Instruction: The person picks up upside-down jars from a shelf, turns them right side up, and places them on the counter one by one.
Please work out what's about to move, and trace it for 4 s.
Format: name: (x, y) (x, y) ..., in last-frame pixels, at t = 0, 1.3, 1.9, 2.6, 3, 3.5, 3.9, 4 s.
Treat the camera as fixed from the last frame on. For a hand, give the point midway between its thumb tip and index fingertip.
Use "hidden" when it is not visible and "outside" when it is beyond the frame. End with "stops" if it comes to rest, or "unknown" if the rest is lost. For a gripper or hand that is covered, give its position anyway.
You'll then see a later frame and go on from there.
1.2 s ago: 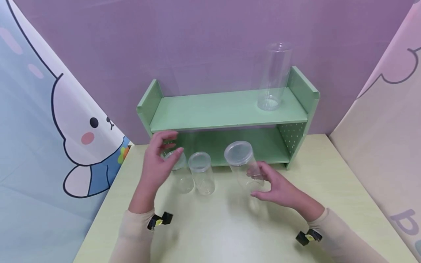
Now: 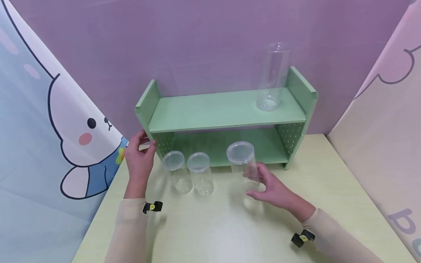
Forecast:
clear plastic jar with lid: (245, 169) (227, 166) (224, 172) stops
right hand: (246, 181) (225, 175) (225, 179) (226, 180) (231, 179) (256, 157) (277, 110) (278, 101)

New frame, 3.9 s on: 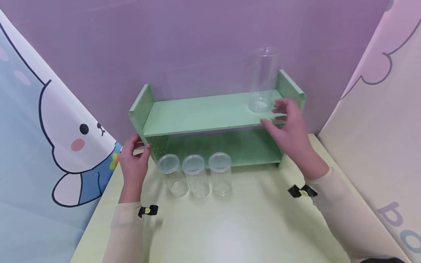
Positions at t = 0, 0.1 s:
right hand: (268, 111) (268, 102)

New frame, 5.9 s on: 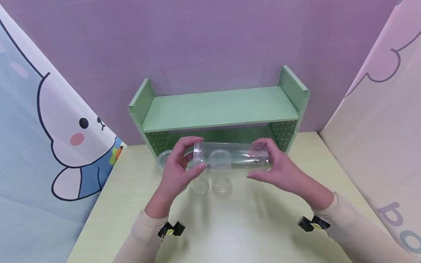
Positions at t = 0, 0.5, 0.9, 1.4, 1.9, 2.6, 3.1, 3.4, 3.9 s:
clear plastic jar with lid: (232, 157) (232, 158) (235, 164) (236, 168) (238, 168) (248, 166) (247, 161) (247, 161) (248, 167)
left hand: (202, 152) (205, 150) (219, 155) (228, 157) (228, 157) (195, 156) (187, 155) (187, 155) (183, 154)
right hand: (250, 161) (248, 167) (242, 170) (240, 172) (239, 176) (246, 169) (246, 163) (247, 163) (248, 171)

